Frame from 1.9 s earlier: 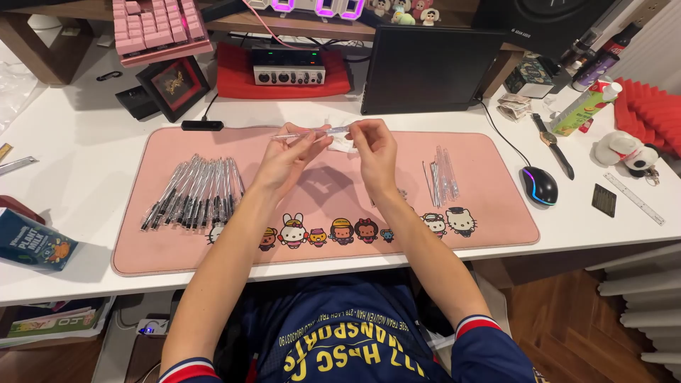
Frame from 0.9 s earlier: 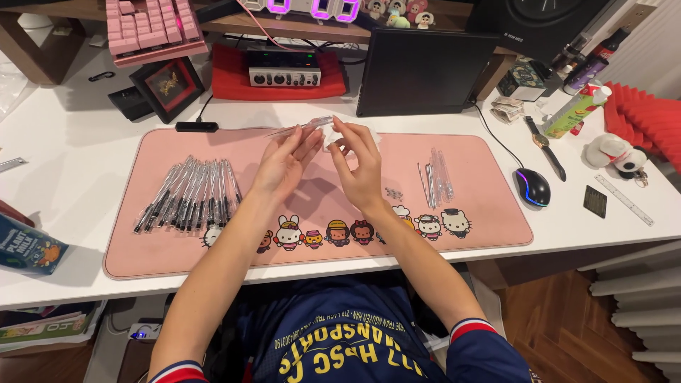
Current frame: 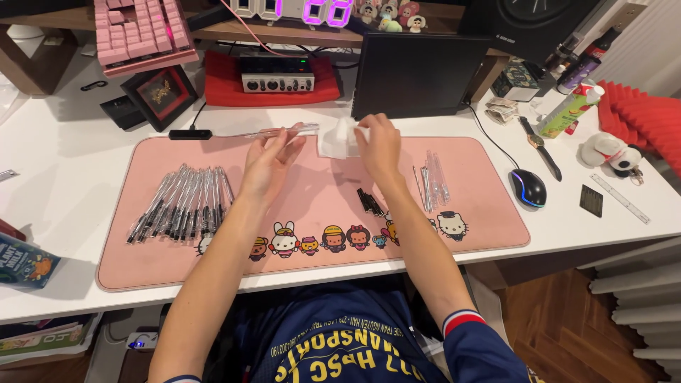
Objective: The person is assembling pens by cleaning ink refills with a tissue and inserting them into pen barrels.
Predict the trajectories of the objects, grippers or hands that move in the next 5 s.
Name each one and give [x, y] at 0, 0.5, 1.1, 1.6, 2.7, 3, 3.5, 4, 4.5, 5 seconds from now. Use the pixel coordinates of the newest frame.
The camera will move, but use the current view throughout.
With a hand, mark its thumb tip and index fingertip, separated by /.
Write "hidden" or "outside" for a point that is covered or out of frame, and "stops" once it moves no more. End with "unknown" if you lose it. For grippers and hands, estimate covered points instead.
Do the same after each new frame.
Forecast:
clear pen barrel: [282, 131] [288, 135] [295, 138] [299, 153] [304, 144] [304, 146] [298, 152] [299, 148] stops
white tissue: [339, 138] [326, 133] [330, 134] [351, 120] [316, 164] [314, 166] [338, 134] [375, 139] stops
left hand: [283, 130]/[278, 131] [299, 136]/[294, 133] [292, 136]/[294, 135] [299, 155]/[305, 151] [309, 173]/[311, 156] [306, 170]/[305, 156] [301, 153]/[290, 146] [302, 150]/[290, 142] [304, 151]/[292, 142] [306, 154]/[294, 142]
right hand: [358, 131]/[361, 128] [338, 130]/[340, 122] [340, 129]/[340, 123] [364, 116]/[366, 114] [315, 164]/[319, 158] [313, 165]/[319, 160] [343, 130]/[349, 124] [380, 129]/[385, 121] [391, 228]/[404, 223] [405, 230]/[406, 225]

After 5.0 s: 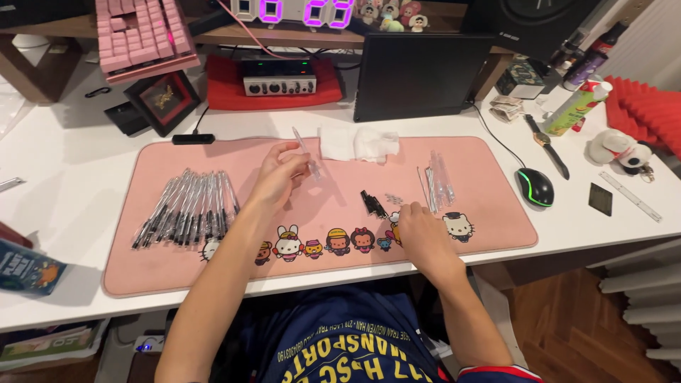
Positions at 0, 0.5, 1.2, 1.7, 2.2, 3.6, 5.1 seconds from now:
clear pen barrel: [306, 152] [290, 144] [295, 144] [299, 149] [294, 144] [303, 191] [297, 207]
thin ink refill: [421, 185] [421, 185] [421, 185] [421, 185] [421, 185] [416, 179] [324, 135]
small metal spring: [401, 204] [330, 142] [335, 141] [333, 144] hidden hidden hidden
left hand: [309, 157]/[296, 145] [297, 144]/[293, 140] [299, 144]/[293, 139] [306, 148]/[299, 144] [296, 141]/[296, 142] [309, 186]/[304, 172] [323, 161]/[326, 161]
right hand: [409, 232]/[410, 227] [336, 145]/[331, 136] [342, 144]/[338, 137] [342, 142]/[336, 134] [325, 154]/[324, 121] [415, 173]/[426, 176] [352, 130]/[356, 122]

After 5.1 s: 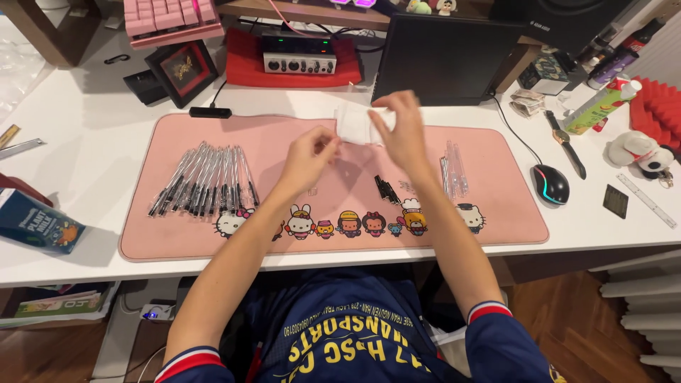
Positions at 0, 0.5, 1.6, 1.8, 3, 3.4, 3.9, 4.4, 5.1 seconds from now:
white tissue: [381, 124] [391, 129] [341, 132] [351, 127] [346, 125] [350, 131] [341, 161] [343, 160] [353, 128]
thin ink refill: [343, 115] [330, 108] [350, 110] [355, 111] [354, 105] [330, 137] [334, 132] [331, 128] [336, 126]
left hand: [339, 142]/[341, 143] [327, 134]/[329, 135] [337, 143]/[341, 140] [343, 143]/[346, 138] [341, 139]/[342, 136] [319, 128]/[327, 133] [337, 126]/[341, 124] [336, 128]/[338, 127] [328, 125]/[330, 127]
right hand: [370, 112]/[375, 104] [397, 126]/[400, 127] [340, 129]/[337, 132] [346, 122]/[343, 127] [355, 121]/[352, 119] [358, 127]/[355, 134] [339, 147]/[340, 157] [339, 145]/[339, 157] [364, 122]/[357, 123]

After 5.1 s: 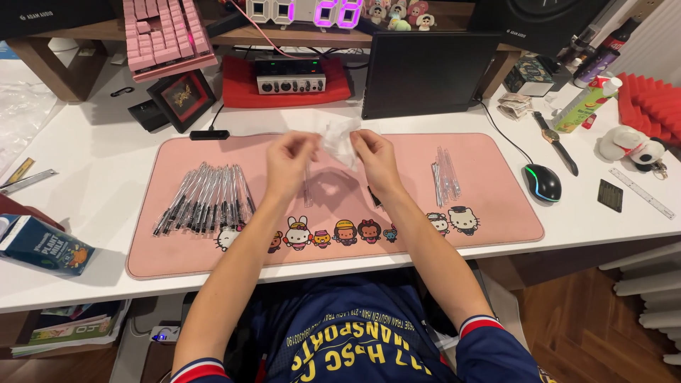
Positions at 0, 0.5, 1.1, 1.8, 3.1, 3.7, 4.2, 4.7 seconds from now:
clear pen barrel: [306, 184] [306, 184] [306, 184] [306, 184] [291, 129] [293, 129] [300, 130] [314, 131]
white tissue: [339, 139] [340, 142] [380, 105] [351, 132] stops
thin ink refill: [322, 138] [340, 151] [314, 135] [310, 140] [359, 119] [361, 118] [353, 124] [335, 128]
left hand: [317, 139]/[319, 140] [339, 162]/[339, 159] [313, 142]/[316, 142] [314, 137]/[313, 134] [286, 125]/[295, 131] [293, 127]/[298, 131] [298, 128]/[303, 133] [308, 132]/[312, 134]
right hand: [352, 134]/[346, 135] [348, 136]/[345, 139] [386, 114]/[382, 113] [329, 159]/[329, 148] [384, 118]/[377, 109] [386, 115]/[381, 109] [376, 119]/[373, 113] [372, 121]/[361, 117]

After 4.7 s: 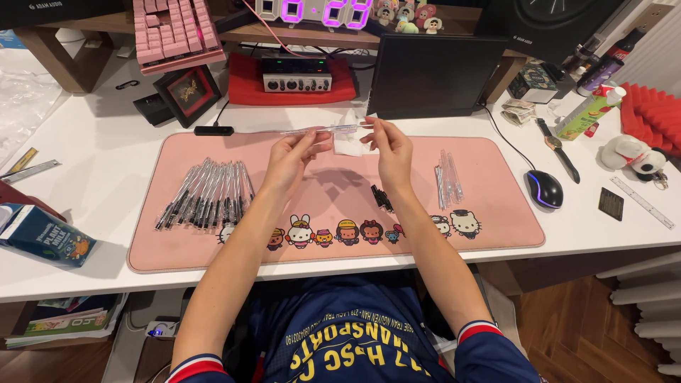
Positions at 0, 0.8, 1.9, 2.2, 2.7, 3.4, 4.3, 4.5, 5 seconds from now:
clear pen barrel: [322, 130] [329, 140] [331, 188] [323, 195] stops
thin ink refill: [342, 128] [333, 139] [331, 190] [323, 197] stops
black pen clicker piece: hidden hidden hidden hidden hidden [391, 203] [333, 141] [323, 135] [309, 127]
left hand: [315, 131]/[318, 133] [334, 145]/[336, 137] [335, 179]/[327, 162] [329, 185]/[324, 172] [325, 181]/[320, 169] [320, 154]/[312, 158] [334, 149]/[340, 142] [328, 143]/[326, 135] [314, 138]/[309, 132]
right hand: [379, 122]/[367, 118] [369, 127]/[358, 121] [333, 168]/[329, 163] [333, 176]/[328, 167] [409, 164]/[408, 161] [397, 207]/[406, 209] [335, 159]/[337, 157] [328, 153]/[330, 149] [357, 133]/[363, 129]

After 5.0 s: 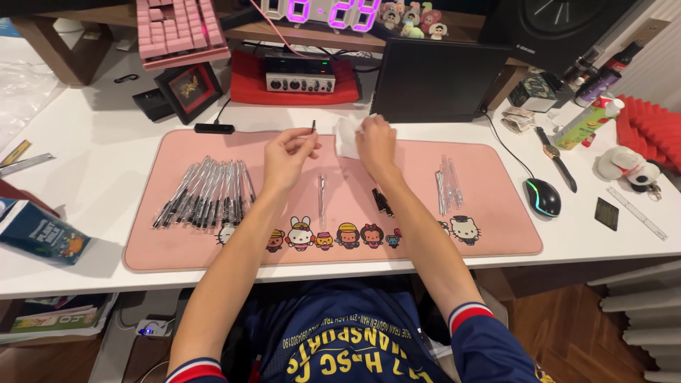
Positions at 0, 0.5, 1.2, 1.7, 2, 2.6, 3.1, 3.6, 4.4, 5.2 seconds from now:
white tissue: [354, 134] [334, 124] [337, 135] [344, 134] [340, 141] [343, 142] [339, 142] [340, 134] stops
black pen clicker piece: [313, 127] [321, 123] [331, 144] [337, 143] [332, 147] [336, 146] [325, 135] [307, 121] hidden [337, 145]
left hand: [318, 137]/[313, 131] [321, 136]/[317, 130] [337, 149]/[337, 142] [341, 151]/[336, 141] [337, 153]/[335, 144] [336, 149]/[333, 144] [326, 137]/[321, 129] [312, 126]/[315, 125] [340, 153]/[340, 146] [337, 148]/[342, 145]
right hand: [359, 134]/[365, 130] [342, 133]/[343, 133] [339, 140]/[334, 138] [347, 133]/[346, 143] [343, 135]/[345, 146] [348, 131]/[351, 143] [340, 138]/[348, 148] [349, 134]/[350, 140] [344, 135]/[340, 135] [345, 134]/[343, 132]

